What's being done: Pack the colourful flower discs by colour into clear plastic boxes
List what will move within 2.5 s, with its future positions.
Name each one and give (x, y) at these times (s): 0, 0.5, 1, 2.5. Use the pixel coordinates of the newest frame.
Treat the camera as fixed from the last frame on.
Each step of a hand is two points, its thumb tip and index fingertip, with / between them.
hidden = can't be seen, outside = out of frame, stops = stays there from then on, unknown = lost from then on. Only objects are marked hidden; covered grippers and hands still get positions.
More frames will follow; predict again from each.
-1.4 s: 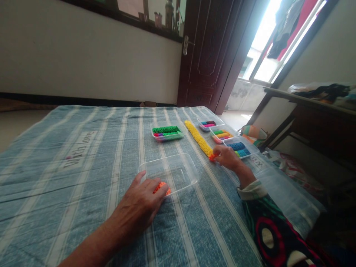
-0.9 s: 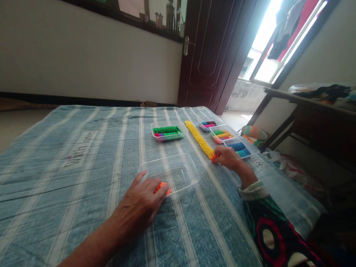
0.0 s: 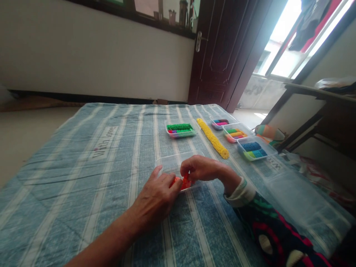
orange flower discs: (186, 180) (182, 181) (182, 180) (179, 173)
left hand: (176, 188)/(180, 188) (178, 187)/(181, 181) (177, 186)/(183, 178) (172, 186)/(186, 180)
right hand: (192, 179)/(185, 180) (190, 179)/(181, 181) (189, 179)/(178, 178) (182, 180)/(169, 170)

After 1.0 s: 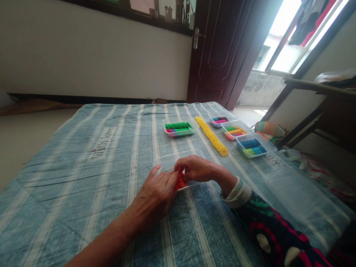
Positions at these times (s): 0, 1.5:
orange flower discs: (181, 179) (178, 172)
right hand: (187, 178)/(176, 177) (181, 179)/(167, 170)

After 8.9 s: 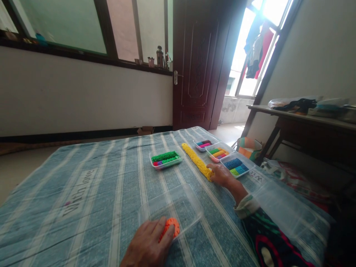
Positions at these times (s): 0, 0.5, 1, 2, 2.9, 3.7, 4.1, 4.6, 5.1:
yellow flower discs: (210, 176) (210, 175) (211, 175) (210, 177) (203, 176) (180, 225) stops
left hand: (162, 239)/(173, 229) (162, 238)/(173, 229) (162, 239)/(173, 230) (162, 238)/(173, 230) (165, 239)/(174, 232) (171, 238)/(176, 229) (172, 236)/(177, 224) stops
right hand: (213, 177)/(207, 168) (213, 177)/(207, 170) (214, 178)/(210, 173) (213, 179)/(208, 175) (204, 179)/(203, 177) (184, 221)/(176, 225) (183, 222)/(173, 223) stops

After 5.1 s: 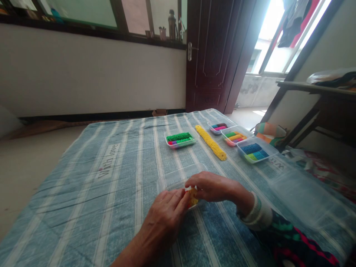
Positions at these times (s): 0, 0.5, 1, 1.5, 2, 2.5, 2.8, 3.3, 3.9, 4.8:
right hand: (195, 195)/(188, 194) (196, 194)/(190, 194) (195, 194)/(187, 191) (197, 193)/(188, 191) (198, 191)/(188, 190) (196, 190)/(190, 190) (195, 189)/(190, 188) (194, 188)/(191, 187) (193, 188)/(190, 187) (195, 186)/(190, 186)

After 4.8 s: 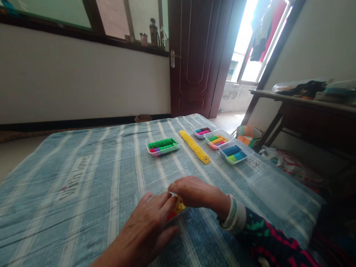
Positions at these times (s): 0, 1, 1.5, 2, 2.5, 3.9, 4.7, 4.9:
left hand: (170, 226)/(180, 204) (136, 184)/(136, 184) (137, 187)/(138, 186) stops
right hand: (178, 196)/(173, 197) (191, 161)/(187, 162) (190, 166)/(187, 166) stops

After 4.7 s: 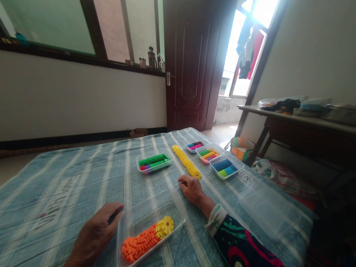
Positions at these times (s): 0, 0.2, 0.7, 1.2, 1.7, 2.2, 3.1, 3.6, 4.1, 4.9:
yellow flower discs: (197, 175) (197, 175) (197, 175) (197, 175) (198, 176) (199, 177) (173, 227) (177, 224) stops
right hand: (181, 185)/(177, 184) (181, 185)/(177, 184) (191, 176)/(186, 176) (200, 178)/(195, 171) (200, 179)/(197, 173) (200, 179)/(199, 176) (179, 221)/(170, 231) (177, 217)/(161, 221) (198, 168)/(191, 168) (200, 176)/(196, 172)

